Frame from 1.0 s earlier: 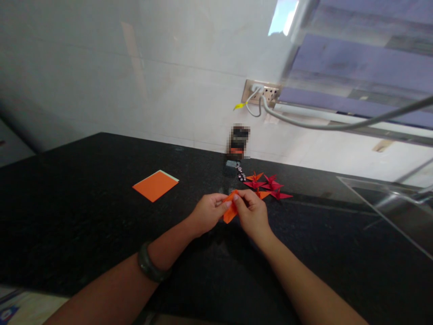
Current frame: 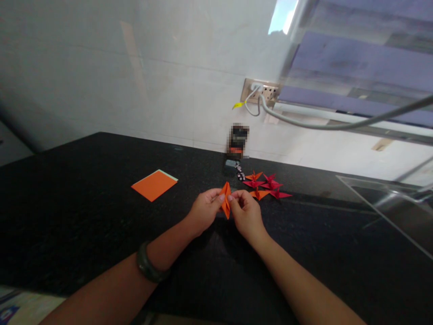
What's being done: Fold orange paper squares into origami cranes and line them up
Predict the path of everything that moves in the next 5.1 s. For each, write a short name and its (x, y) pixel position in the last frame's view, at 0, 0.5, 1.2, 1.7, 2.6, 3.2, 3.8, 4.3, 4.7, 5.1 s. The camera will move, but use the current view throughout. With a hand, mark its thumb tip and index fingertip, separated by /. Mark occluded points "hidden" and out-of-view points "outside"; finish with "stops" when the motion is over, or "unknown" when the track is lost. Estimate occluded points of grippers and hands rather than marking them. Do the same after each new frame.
left hand: (229, 195)/(232, 194) (227, 194)/(229, 196) (227, 194)/(226, 195) (223, 195)/(223, 193) (229, 198)/(230, 197) (227, 201)/(228, 194) (226, 202)/(227, 195) (225, 192)/(224, 190) (227, 194)/(224, 193) (227, 194)/(225, 196)
right hand: (230, 197)/(229, 200) (226, 198)/(227, 197) (231, 201)/(227, 197) (235, 202)/(226, 197) (236, 191)/(234, 193) (231, 199)/(229, 196) (235, 200)/(230, 201) (231, 193)/(230, 194) (228, 195)/(230, 197) (226, 197)/(229, 199)

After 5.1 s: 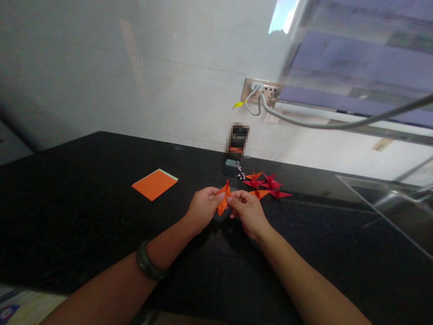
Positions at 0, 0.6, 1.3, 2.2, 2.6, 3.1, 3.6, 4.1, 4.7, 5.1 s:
partly folded orange origami paper: (224, 198) (225, 200) (227, 203) (227, 199) (228, 198) (229, 197) (230, 200) (231, 199) (234, 196) (235, 189)
right hand: (227, 197)/(229, 199) (229, 195)/(231, 199) (232, 195)/(233, 198) (234, 195)/(231, 189) (234, 195)/(233, 191) (238, 190)/(233, 194) (229, 195)/(232, 198) (246, 183)/(236, 191) (239, 187)/(240, 198) (244, 185)/(240, 192)

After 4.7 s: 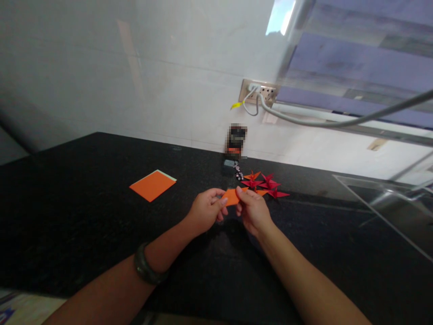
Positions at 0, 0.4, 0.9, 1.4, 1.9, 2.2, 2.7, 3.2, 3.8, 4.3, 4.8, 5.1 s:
partly folded orange origami paper: (232, 196) (233, 189) (218, 196) (224, 196) (227, 195) (225, 192) (225, 193) (227, 193) (224, 194) (226, 197) (228, 198) (231, 199)
left hand: (228, 199)/(227, 196) (223, 190)/(218, 199) (224, 190)/(226, 195) (231, 202)/(232, 198) (231, 202)/(233, 202) (229, 199)/(233, 200) (228, 200)/(232, 202) (226, 203)/(235, 197) (229, 199)/(231, 198) (228, 199)/(231, 199) (232, 203)/(235, 200) (233, 208)/(237, 205)
right hand: (237, 187)/(238, 198) (242, 185)/(238, 192) (232, 202)/(222, 198) (233, 196)/(228, 192) (234, 195)/(230, 186) (233, 196)/(227, 185) (232, 197)/(226, 190) (234, 196)/(231, 197) (236, 196)/(231, 197) (236, 194)/(234, 196) (231, 196)/(229, 196) (227, 200)/(228, 199)

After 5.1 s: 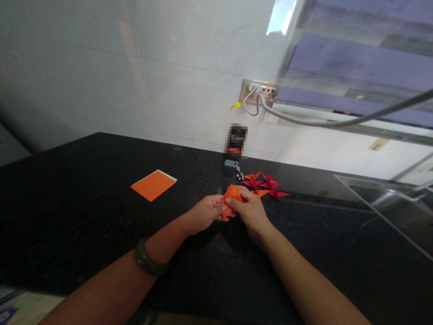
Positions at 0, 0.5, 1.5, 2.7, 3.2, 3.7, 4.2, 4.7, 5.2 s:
partly folded orange origami paper: (231, 199) (225, 195) (225, 193) (227, 191) (228, 193) (227, 193) (228, 195) (225, 197) (224, 198)
left hand: (233, 207)/(237, 205) (230, 204)/(234, 198) (229, 198)/(232, 193) (228, 198)/(230, 198) (230, 200)/(232, 201) (219, 188)/(229, 196) (223, 190)/(230, 199) (222, 189)/(229, 196) (223, 191)/(230, 195)
right hand: (227, 199)/(228, 199) (223, 204)/(217, 200) (226, 203)/(217, 197) (232, 197)/(228, 197) (228, 201)/(220, 194) (227, 203)/(220, 196) (222, 209)/(219, 203) (224, 208)/(219, 205) (220, 213)/(217, 211)

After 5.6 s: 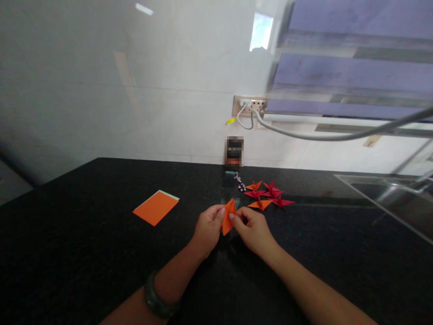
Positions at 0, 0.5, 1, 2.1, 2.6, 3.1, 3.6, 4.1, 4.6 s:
left hand: (227, 209)/(231, 208) (232, 215)/(234, 210) (234, 218)/(235, 220) (225, 210)/(227, 211) (232, 217)/(233, 215) (229, 214)/(232, 215) stops
right hand: (233, 215)/(237, 225) (236, 215)/(240, 226) (237, 215)/(241, 225) (238, 217)/(239, 225) (236, 215)/(232, 218) (232, 222)/(228, 221) (234, 216)/(231, 225) stops

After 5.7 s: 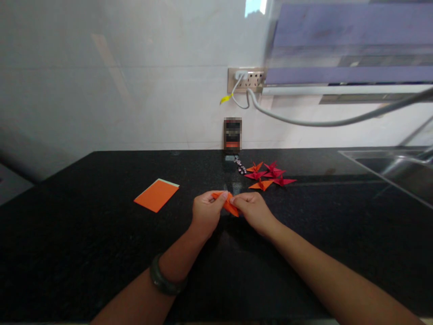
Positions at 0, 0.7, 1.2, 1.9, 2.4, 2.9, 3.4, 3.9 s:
partly folded orange origami paper: (228, 203) (228, 201) (227, 202) (225, 199) (221, 196) (224, 193) (231, 192) (228, 196)
left hand: (228, 194)/(229, 193) (231, 196)/(231, 207) (229, 194)/(231, 203) (224, 192)/(226, 193) (219, 187)/(221, 191) (221, 187)/(221, 188) (231, 195)/(228, 195) (231, 192)/(230, 190)
right hand: (232, 200)/(240, 212) (227, 209)/(227, 214) (229, 212)/(227, 214) (231, 209)/(232, 214) (230, 200)/(233, 208) (230, 199)/(233, 201) (235, 192)/(240, 198) (234, 190)/(230, 192)

